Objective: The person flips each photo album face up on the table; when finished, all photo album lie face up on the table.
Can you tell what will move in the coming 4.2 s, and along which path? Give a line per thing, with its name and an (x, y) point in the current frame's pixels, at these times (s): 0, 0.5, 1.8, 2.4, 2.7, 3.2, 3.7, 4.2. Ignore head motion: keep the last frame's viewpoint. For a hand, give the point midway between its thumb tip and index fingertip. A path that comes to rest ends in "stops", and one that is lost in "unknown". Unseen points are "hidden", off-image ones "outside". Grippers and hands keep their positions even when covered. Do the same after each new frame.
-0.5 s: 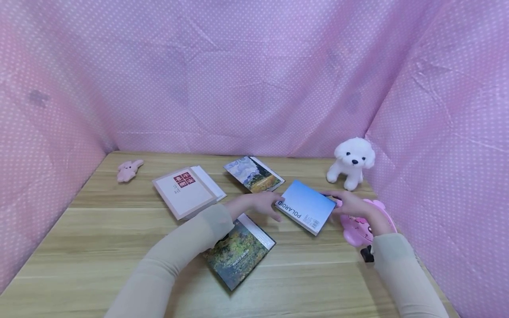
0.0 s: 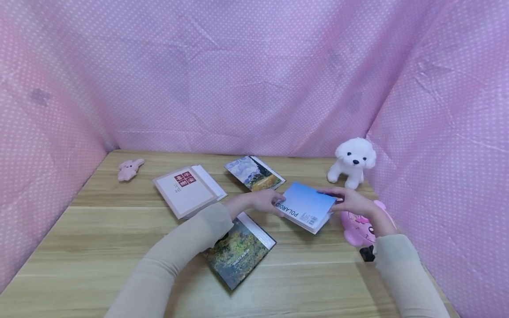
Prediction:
left hand: (284, 208) (287, 205) (289, 184) (289, 186) (288, 187) (286, 188) (284, 188) (282, 188)
right hand: (323, 202) (322, 202) (322, 209) (319, 209) (318, 212) (317, 211) (316, 211) (311, 215)

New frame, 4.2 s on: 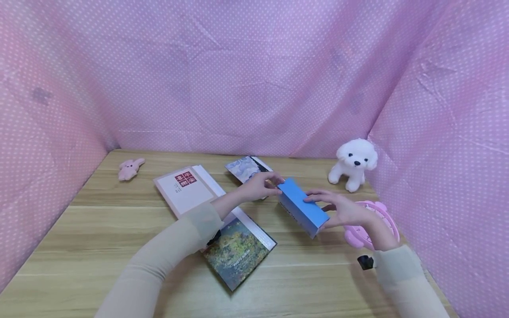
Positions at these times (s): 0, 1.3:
blue Polaroid photo album: (302, 207) (297, 217)
left hand: (283, 189) (273, 207)
right hand: (312, 216) (302, 230)

